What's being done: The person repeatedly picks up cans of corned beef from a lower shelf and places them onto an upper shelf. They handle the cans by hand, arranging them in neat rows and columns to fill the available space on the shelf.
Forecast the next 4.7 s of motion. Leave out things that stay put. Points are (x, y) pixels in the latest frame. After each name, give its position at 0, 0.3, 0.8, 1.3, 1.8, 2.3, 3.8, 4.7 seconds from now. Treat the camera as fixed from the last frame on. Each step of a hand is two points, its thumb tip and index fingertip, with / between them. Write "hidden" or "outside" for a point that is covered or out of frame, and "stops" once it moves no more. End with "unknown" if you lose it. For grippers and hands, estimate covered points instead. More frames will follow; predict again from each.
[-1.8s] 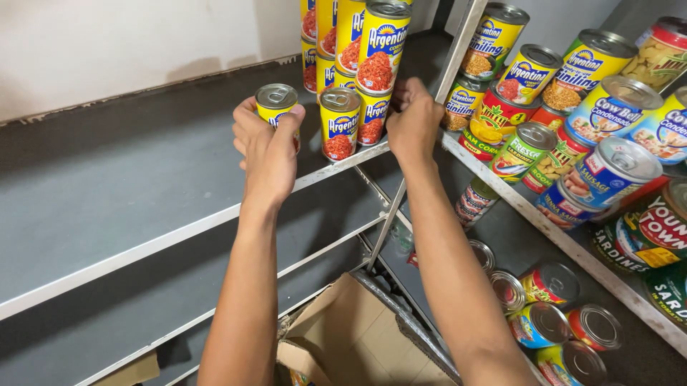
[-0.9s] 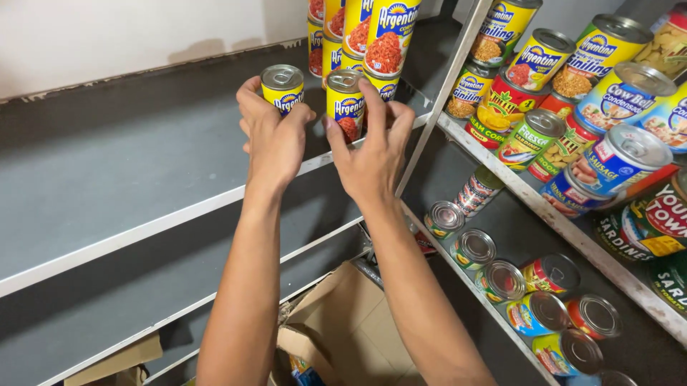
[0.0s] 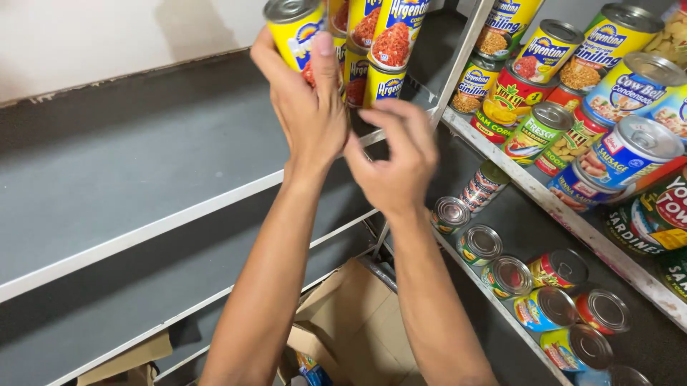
yellow Argentina corned beef can: (301, 41) (311, 45) (352, 45) (354, 39) (352, 37) (353, 38) (348, 36) (361, 37)
yellow Argentina corned beef can: (353, 123) (352, 131) hidden hidden hidden hidden hidden (350, 106)
yellow Argentina corned beef can: (383, 88) (383, 88) (401, 95) (405, 91) (402, 89) (403, 91) (423, 81) (419, 90)
yellow Argentina corned beef can: (397, 30) (397, 30) (412, 35) (414, 27) (412, 25) (415, 27) (443, 17) (446, 22)
left hand: (320, 39)/(284, 21) (336, 46)/(294, 30) (380, 57)/(334, 23) (380, 55)/(336, 24) (379, 52)/(335, 20) (378, 53)/(334, 22) (382, 49)/(337, 33) (362, 89)/(331, 67)
right hand: (352, 130)/(369, 111) (399, 101)/(425, 93) (387, 69)/(409, 64) (388, 67)/(411, 63) (380, 80)/(406, 72) (378, 91)/(409, 74) (397, 105)/(439, 83) (351, 120)/(378, 95)

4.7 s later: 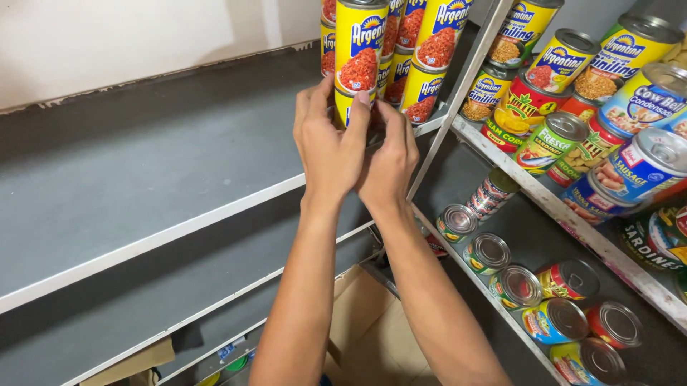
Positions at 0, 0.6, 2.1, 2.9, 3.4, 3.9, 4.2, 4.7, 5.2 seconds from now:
yellow Argentina corned beef can: (360, 46) (396, 36) hidden hidden hidden hidden hidden hidden hidden
yellow Argentina corned beef can: (350, 112) (387, 100) (374, 96) (374, 96) hidden hidden hidden hidden hidden
left hand: (361, 95)/(332, 75) (384, 106)/(365, 76) (439, 263)/(443, 223) outside/(459, 360) outside outside outside unknown
right hand: (352, 126)/(377, 101) (385, 109)/(406, 89) (433, 218)/(382, 202) outside/(434, 337) outside outside outside unknown

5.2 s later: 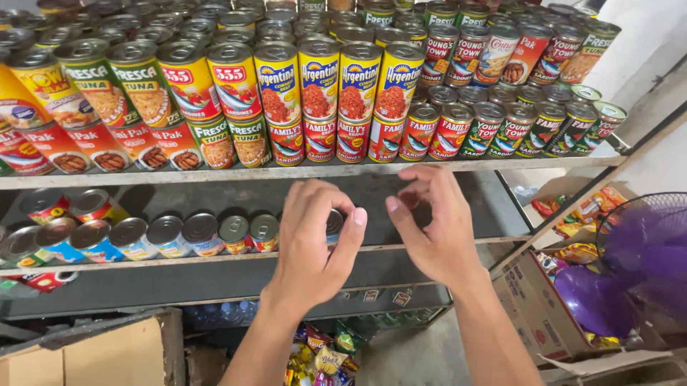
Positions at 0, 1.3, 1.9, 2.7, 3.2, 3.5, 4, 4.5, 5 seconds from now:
yellow Argentina corned beef can: (359, 83) (373, 81) (373, 118) (296, 285) outside outside outside outside outside
yellow Argentina corned beef can: (397, 84) (408, 69) (432, 94) (352, 222) (227, 329) outside outside outside outside
left hand: (360, 213)/(348, 209) (388, 100)/(386, 73) (399, 121)/(320, 94) (225, 285)/(272, 226) outside outside outside outside outside
right hand: (391, 202)/(405, 175) (395, 89)/(423, 40) (421, 106)/(435, 70) (373, 180)/(328, 226) (240, 279)/(177, 330) outside outside outside outside

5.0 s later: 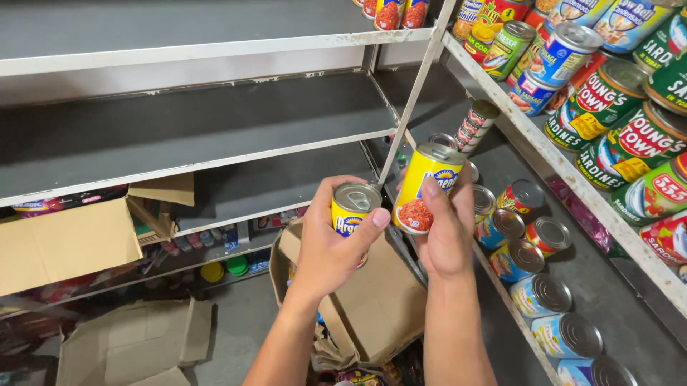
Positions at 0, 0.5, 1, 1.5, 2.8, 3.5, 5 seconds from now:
yellow Argentina corned beef can: (354, 220) (337, 122) outside (336, 13) (335, 19) (333, 16) (335, 13)
yellow Argentina corned beef can: (428, 189) (394, 97) (374, 47) (392, 38) (423, 31) (422, 27) (415, 16)
left hand: (386, 213)/(366, 191) (360, 122)/(338, 94) outside (352, 26)/outside (352, 29)/(327, 2) (349, 27)/(326, 2) (352, 23)/outside
right hand: (429, 182)/(436, 155) (390, 97)/(404, 76) (365, 44)/(385, 26) (382, 35)/(403, 20) (411, 29)/(436, 15) (402, 45)/(433, 19) (398, 36)/(428, 15)

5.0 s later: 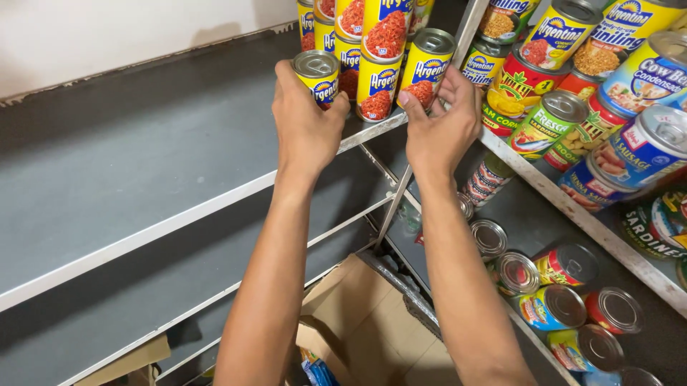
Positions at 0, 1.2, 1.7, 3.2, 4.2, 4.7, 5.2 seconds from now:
yellow Argentina corned beef can: (425, 70) (425, 71) (426, 71) (415, 67) (412, 65) (411, 71) (397, 86)
left hand: (342, 93)/(304, 68) (343, 95)/(307, 68) (343, 96)/(307, 70) (341, 94)/(303, 69) (339, 92)/(302, 68) (339, 94)/(301, 69) (341, 63)/(307, 52)
right hand: (403, 96)/(443, 68) (405, 96)/(445, 68) (404, 93)/(446, 66) (405, 103)/(429, 67) (401, 100)/(427, 65) (396, 102)/(423, 69) (374, 119)/(384, 97)

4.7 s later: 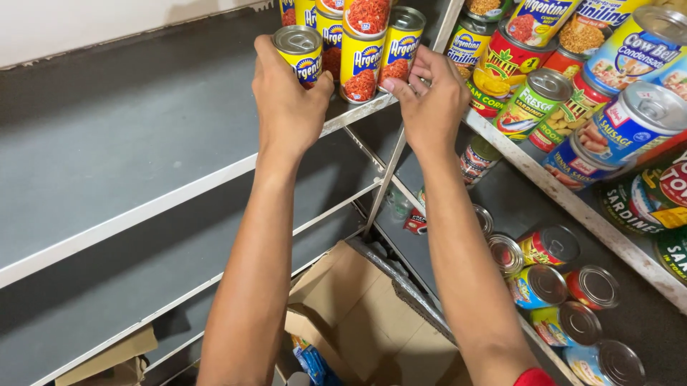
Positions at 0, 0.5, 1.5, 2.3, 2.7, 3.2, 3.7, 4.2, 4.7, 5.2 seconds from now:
yellow Argentina corned beef can: (298, 61) (292, 45) outside outside outside (431, 0) (431, 0) hidden hidden hidden
yellow Argentina corned beef can: (400, 49) (383, 69) (383, 69) (383, 69) (383, 69) (383, 69) (383, 69) (383, 69) (383, 69) hidden
left hand: (326, 73)/(286, 45) (327, 37)/(291, 25) (321, 55)/(289, 24) (374, 77)/(332, 50) (365, 56)/(335, 21) (344, 47)/(319, 52) (356, 120)/(354, 121) outside/(513, 365) outside outside
right hand: (386, 82)/(413, 48) (362, 99)/(373, 76) (402, 21)/outside (396, 35)/(431, 3) (404, 30)/(429, 7) (405, 89)/(426, 72) (415, 229)/(434, 164) outside/(452, 339) outside outside

